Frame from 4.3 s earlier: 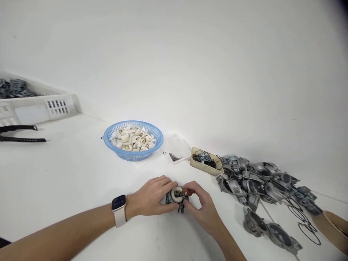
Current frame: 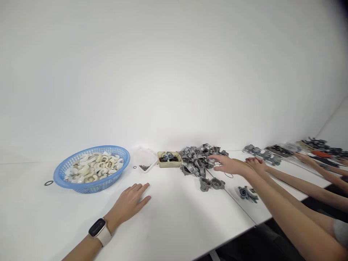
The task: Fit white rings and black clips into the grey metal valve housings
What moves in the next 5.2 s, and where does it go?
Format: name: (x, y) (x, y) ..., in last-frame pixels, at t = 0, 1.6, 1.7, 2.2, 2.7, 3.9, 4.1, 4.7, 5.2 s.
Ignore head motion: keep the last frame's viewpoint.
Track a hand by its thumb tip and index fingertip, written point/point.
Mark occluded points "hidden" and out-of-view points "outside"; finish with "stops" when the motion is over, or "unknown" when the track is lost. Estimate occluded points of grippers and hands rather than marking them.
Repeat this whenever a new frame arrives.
left hand: (148, 196)/(149, 186) (142, 196)/(146, 186) (142, 195)/(146, 188) (144, 195)/(141, 195) stops
right hand: (213, 166)/(207, 159) (223, 168)/(223, 164) (209, 167)/(207, 163) (153, 186)/(153, 188) (157, 189)/(157, 193) (158, 190)/(156, 192) (158, 190)/(157, 192) (160, 187)/(157, 192) (160, 188)/(157, 192)

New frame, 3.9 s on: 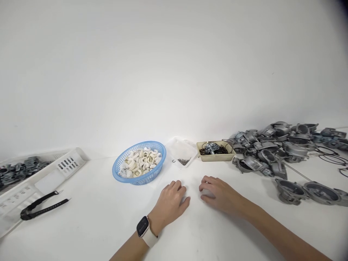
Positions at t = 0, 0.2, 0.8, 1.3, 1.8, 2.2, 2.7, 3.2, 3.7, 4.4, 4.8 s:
right hand: (205, 194)/(203, 196) (205, 194)/(203, 196) (207, 191)/(203, 196) (207, 191)/(203, 196) (207, 191)/(203, 196) (207, 191)/(203, 195) (207, 192)/(203, 196) (202, 176)/(199, 179) (185, 161)/(184, 163) (182, 158)/(183, 161) (181, 165)/(184, 169)

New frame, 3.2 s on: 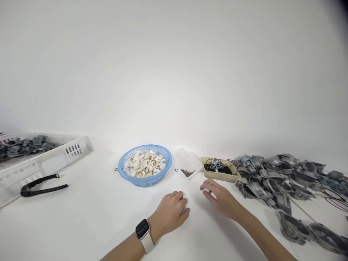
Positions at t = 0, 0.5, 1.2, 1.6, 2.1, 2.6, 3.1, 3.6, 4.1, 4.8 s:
small metal pin: hidden hidden hidden (187, 177) (199, 200) (196, 206) (196, 207) (196, 208) stops
left hand: (187, 208)/(183, 210) (186, 205)/(182, 206) (187, 206)/(183, 205) (186, 204)/(183, 205) (194, 209)/(196, 198) (193, 210)/(198, 203) (193, 211)/(197, 204) stops
right hand: (205, 190)/(201, 193) (189, 172)/(187, 174) (186, 168)/(187, 171) (187, 175)/(188, 179) (199, 198)/(202, 204) (197, 202)/(199, 210) (196, 203)/(198, 210) (197, 203)/(196, 208) (197, 209)/(196, 213) (197, 209)/(199, 213)

